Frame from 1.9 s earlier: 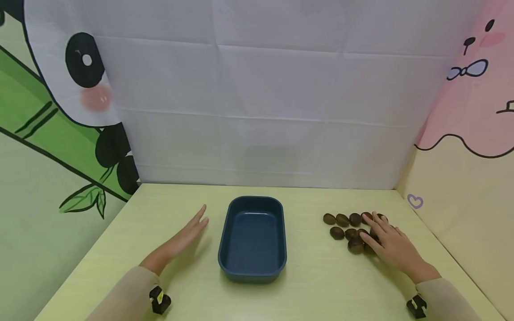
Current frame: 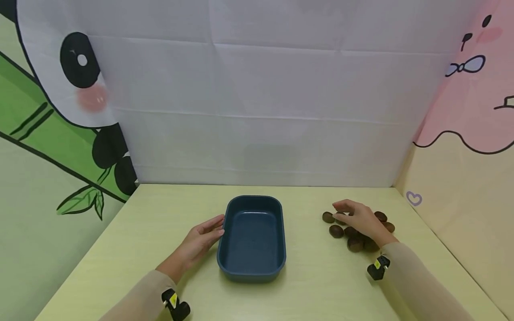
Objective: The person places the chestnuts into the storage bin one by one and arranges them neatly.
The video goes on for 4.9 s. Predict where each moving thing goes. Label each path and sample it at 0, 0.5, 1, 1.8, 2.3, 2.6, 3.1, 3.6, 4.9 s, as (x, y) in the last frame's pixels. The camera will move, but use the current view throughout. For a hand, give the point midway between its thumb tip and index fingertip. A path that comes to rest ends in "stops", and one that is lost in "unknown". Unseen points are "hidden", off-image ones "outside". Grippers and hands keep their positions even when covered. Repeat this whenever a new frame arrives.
brown chestnut: (328, 218) (328, 218) (327, 217) (318, 209) (297, 199) (280, 195) (250, 200) (239, 212) (238, 216)
right hand: (326, 210) (318, 213) (318, 214) (308, 206) (287, 197) (270, 194) (242, 199) (230, 210) (230, 209)

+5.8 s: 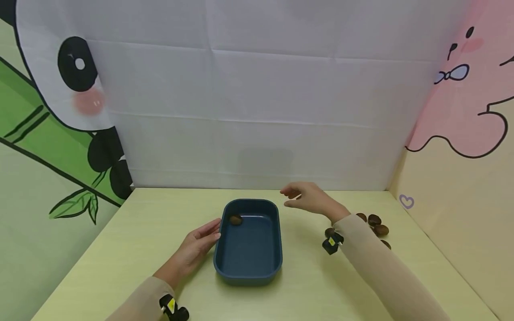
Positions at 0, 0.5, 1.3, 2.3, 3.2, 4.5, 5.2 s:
brown chestnut: (329, 233) (329, 233) (331, 232) (328, 225) (283, 202) (235, 226) (234, 227)
right hand: (275, 199) (314, 216) (320, 231) (318, 223) (273, 202) (225, 225) (227, 224)

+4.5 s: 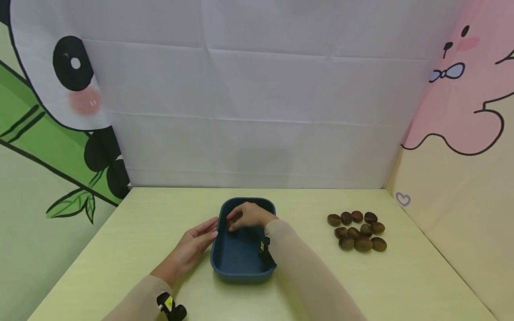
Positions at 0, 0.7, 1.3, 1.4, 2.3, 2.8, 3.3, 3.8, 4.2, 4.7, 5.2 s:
brown chestnut: (334, 219) (334, 219) (334, 219) (334, 219) (334, 219) (334, 219) (333, 219) (332, 220) (327, 214) (308, 205) (274, 208)
right hand: (222, 224) (224, 223) (228, 212) (230, 211) (299, 203) (323, 215) (322, 219) (321, 220) (317, 214) (298, 206) (264, 209)

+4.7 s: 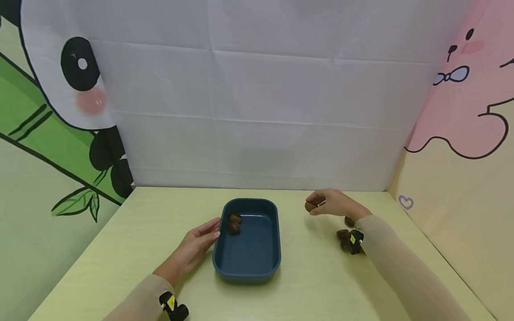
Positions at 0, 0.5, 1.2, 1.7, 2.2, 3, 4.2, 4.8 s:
brown chestnut: (311, 206) (276, 209) (239, 234) (232, 238) stops
right hand: (300, 207) (267, 210) (229, 236) (224, 239) (225, 239) (226, 237) (253, 218) (309, 220)

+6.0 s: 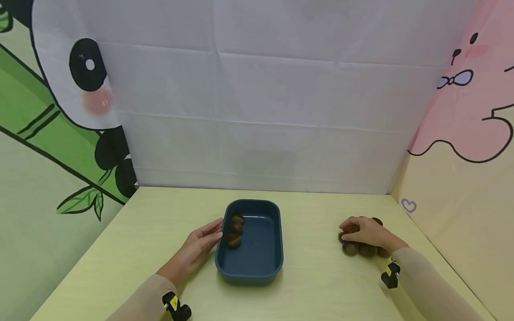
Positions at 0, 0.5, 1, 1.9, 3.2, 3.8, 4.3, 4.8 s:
brown chestnut: (343, 236) (337, 229) (309, 220) (243, 243) (232, 253) stops
right hand: (332, 232) (326, 225) (299, 218) (235, 242) (227, 253) (227, 250) (242, 233) (279, 217)

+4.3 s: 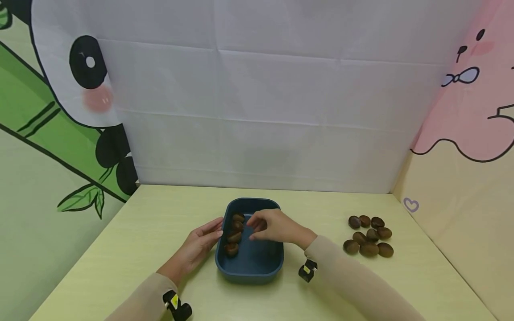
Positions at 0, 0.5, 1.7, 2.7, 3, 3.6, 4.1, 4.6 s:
brown chestnut: (351, 247) (351, 247) (351, 246) (341, 235) (324, 229) (273, 239) (241, 259) (234, 265)
right hand: (243, 232) (280, 217) (339, 242) (330, 234) (313, 228) (262, 239) (230, 260) (225, 264)

